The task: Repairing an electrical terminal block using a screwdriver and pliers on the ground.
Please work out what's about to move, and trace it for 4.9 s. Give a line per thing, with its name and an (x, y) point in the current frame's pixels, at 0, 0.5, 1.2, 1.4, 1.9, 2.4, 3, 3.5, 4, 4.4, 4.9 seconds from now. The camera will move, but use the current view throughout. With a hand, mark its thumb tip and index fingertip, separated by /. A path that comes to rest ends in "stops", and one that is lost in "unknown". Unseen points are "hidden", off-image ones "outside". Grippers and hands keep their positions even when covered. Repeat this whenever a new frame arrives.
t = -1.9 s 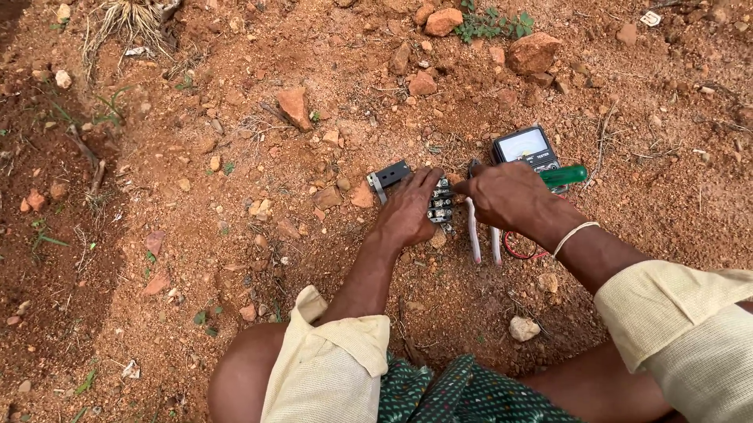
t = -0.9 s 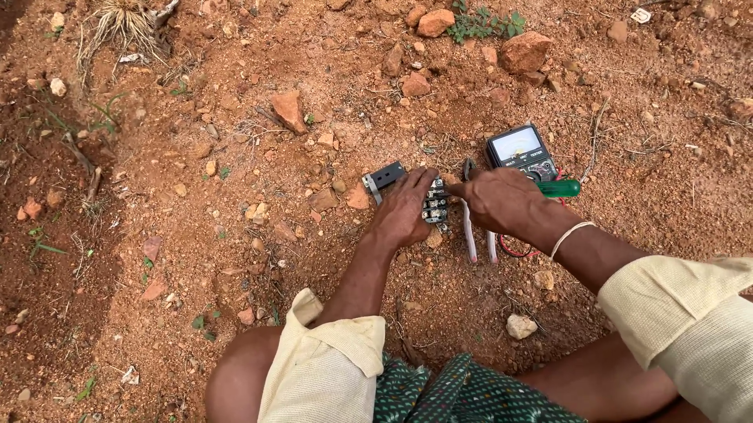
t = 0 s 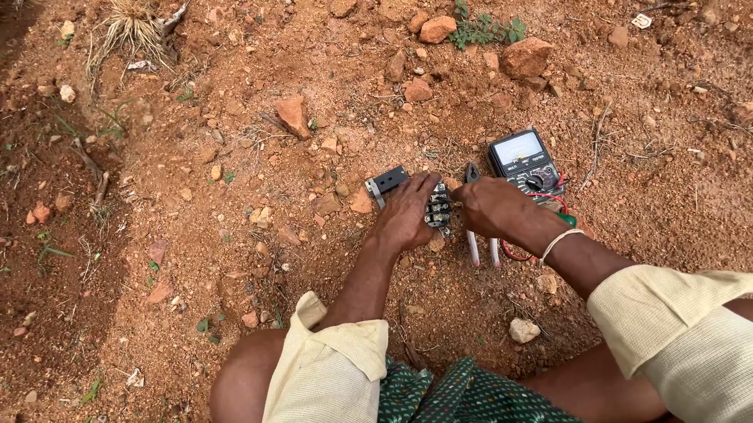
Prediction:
green-handled screwdriver: (562, 219) (544, 199) (541, 192) (543, 189) (545, 204) (540, 189) (482, 203) (469, 210) (565, 241) (569, 255) (566, 269)
left hand: (426, 236)/(434, 173) (426, 234)/(435, 173) (425, 234)/(434, 171) (421, 231)/(434, 170) (420, 231)/(433, 171) (418, 230)/(434, 171) (403, 234)/(445, 188) (443, 233)/(421, 178) (429, 234)/(430, 181) (435, 236)/(434, 183) (436, 236)/(434, 183)
right hand: (475, 200)/(454, 194) (473, 196)/(454, 190) (468, 191)/(447, 182) (476, 191)/(452, 186) (478, 199)/(451, 191) (472, 195)/(451, 181) (486, 203)/(464, 186) (477, 212)/(455, 202) (478, 217)/(456, 208) (483, 217)/(463, 211) (486, 225)/(468, 208)

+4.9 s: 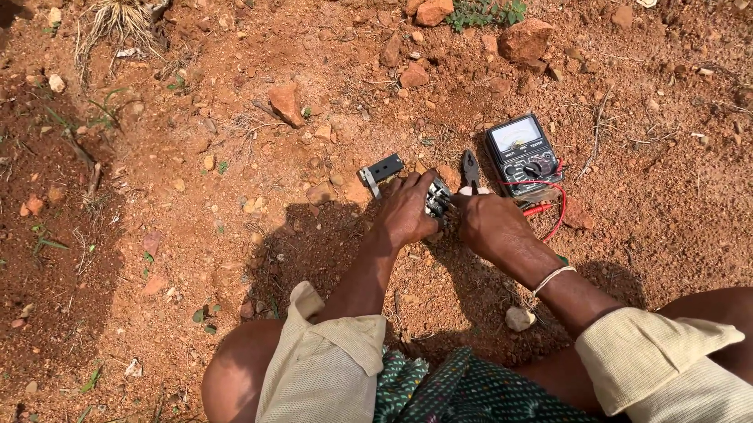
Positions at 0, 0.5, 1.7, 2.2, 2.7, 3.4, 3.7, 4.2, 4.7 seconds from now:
green-handled screwdriver: (561, 260) (449, 199) hidden hidden hidden (468, 219) (480, 206) (472, 202) (562, 232)
left hand: (431, 226)/(430, 172) (429, 224)/(431, 172) (420, 222)/(433, 171) (425, 224)/(432, 173) (420, 223)/(429, 172) (406, 223)/(443, 183) (455, 206)/(410, 157) (429, 218)/(417, 158) (443, 227)/(419, 164)
right hand: (481, 215)/(464, 198) (473, 219)/(473, 222) (475, 218)/(471, 211) (472, 220)/(460, 205) (469, 220)/(469, 232) (490, 234)/(474, 216) (497, 218)/(477, 200) (487, 211)/(472, 197) (488, 218)/(469, 208)

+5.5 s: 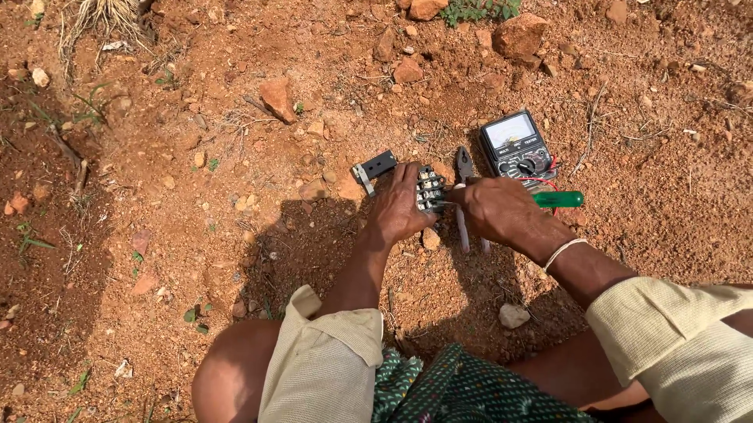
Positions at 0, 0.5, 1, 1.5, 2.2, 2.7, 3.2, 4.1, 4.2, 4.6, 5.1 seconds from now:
green-handled screwdriver: (545, 200) (544, 182) (539, 185) (570, 193) (489, 247) (521, 214) (512, 216) (482, 206) (482, 206) (497, 185) (459, 150)
left hand: (435, 222)/(415, 163) (438, 220)/(416, 161) (437, 219)/(416, 162) (439, 220)/(416, 162) (436, 225)/(422, 161) (430, 225)/(422, 163) (440, 217)/(422, 159) (430, 216)/(423, 161) (437, 218)/(422, 162) (428, 213)/(421, 163) (412, 191)/(420, 182)
right hand: (473, 196)/(453, 195) (471, 188)/(452, 188) (458, 190)/(453, 189) (475, 190)/(462, 189) (473, 217)/(465, 178) (473, 196)/(462, 194) (468, 194)/(456, 194) (440, 192)/(433, 186) (439, 192)/(435, 187) (454, 175)/(451, 179) (427, 164)/(432, 173)

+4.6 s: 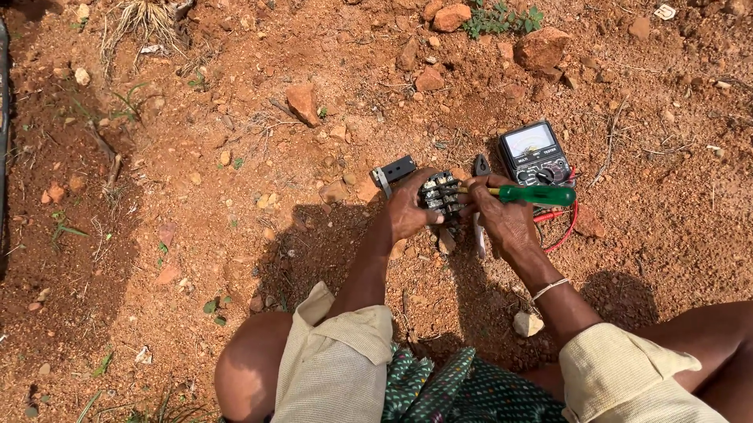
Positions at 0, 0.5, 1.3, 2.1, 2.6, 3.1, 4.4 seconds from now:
green-handled screwdriver: (515, 194) (478, 158) (447, 150) (434, 167) (425, 162) hidden hidden
left hand: (443, 219)/(438, 170) (428, 196)/(436, 188) (429, 193)/(435, 187) (437, 178)/(439, 180) (422, 154)/(436, 147) (428, 172)/(437, 175) (414, 185)/(418, 178)
right hand: (472, 182)/(468, 186) (446, 170)/(450, 179) (420, 171)/(449, 168) (436, 141)/(458, 146) (418, 148)/(415, 137) (412, 151)/(453, 143) (433, 154)/(434, 137)

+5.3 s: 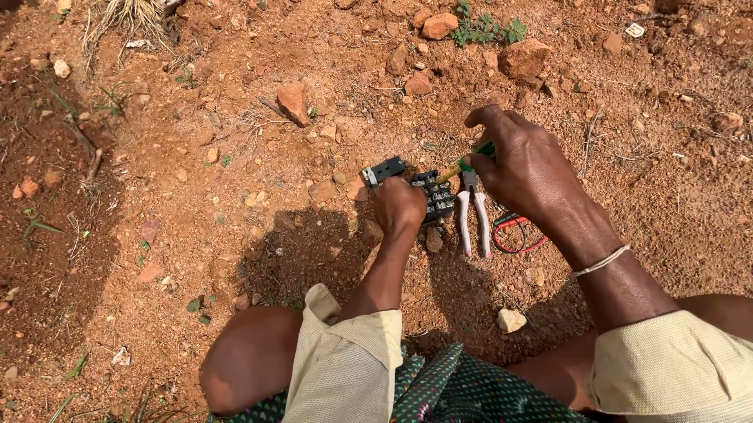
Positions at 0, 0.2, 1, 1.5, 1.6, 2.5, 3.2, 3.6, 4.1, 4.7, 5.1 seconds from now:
green-handled screwdriver: (468, 162) (469, 164) (474, 171) (471, 167) (470, 167) (471, 175) (461, 176) (463, 180) (461, 180) (466, 167) (462, 157)
left hand: (412, 195)/(414, 203) (412, 195)/(417, 202) (395, 191)/(400, 187) (409, 201)/(414, 195) (410, 202)/(413, 197) (421, 198)/(426, 195) (394, 213)/(391, 215) (401, 211)/(397, 220) (407, 224)/(404, 217) (399, 198)/(410, 183) (419, 197)/(430, 187)
right hand: (472, 159)/(473, 129) (469, 162)/(475, 132) (475, 166)/(479, 149) (459, 160)/(473, 152) (459, 161)/(472, 153) (463, 168)/(478, 156) (458, 166)/(470, 154) (456, 171)/(470, 159) (452, 173)/(466, 158) (468, 153)/(480, 145) (460, 146)/(473, 131)

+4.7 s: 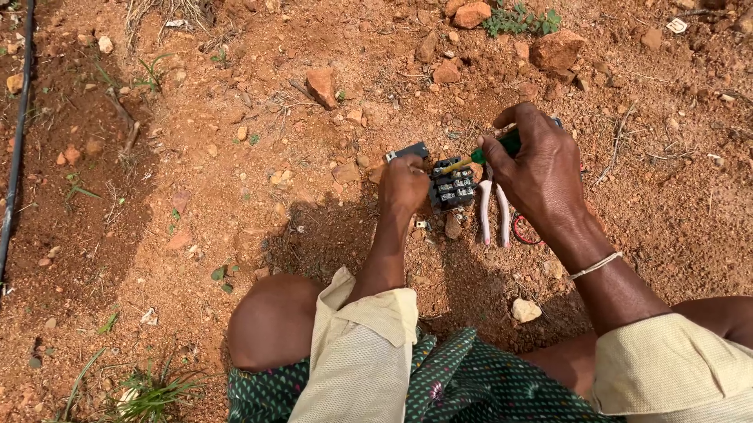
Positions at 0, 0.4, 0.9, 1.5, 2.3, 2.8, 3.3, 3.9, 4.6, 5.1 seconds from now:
green-handled screwdriver: (485, 153) (481, 143) (469, 131) (457, 142) (449, 145) (445, 147) (446, 139) (447, 130) (450, 125) (456, 135)
left hand: (415, 185)/(426, 171) (435, 185)/(446, 176) (423, 188)/(429, 170) (425, 186)/(438, 162) (447, 157)/(453, 154) (444, 155)/(447, 153) (435, 154)/(439, 164) (435, 155)/(441, 163) (439, 161)/(439, 163) (421, 177)/(428, 177)
right hand: (487, 139)/(500, 131) (479, 132)/(494, 117) (460, 124)/(479, 117) (449, 122)/(480, 128) (434, 138)/(462, 111) (443, 129)/(474, 125) (424, 138)/(445, 106) (427, 143)/(446, 109) (435, 130)/(468, 128) (461, 128)/(467, 131)

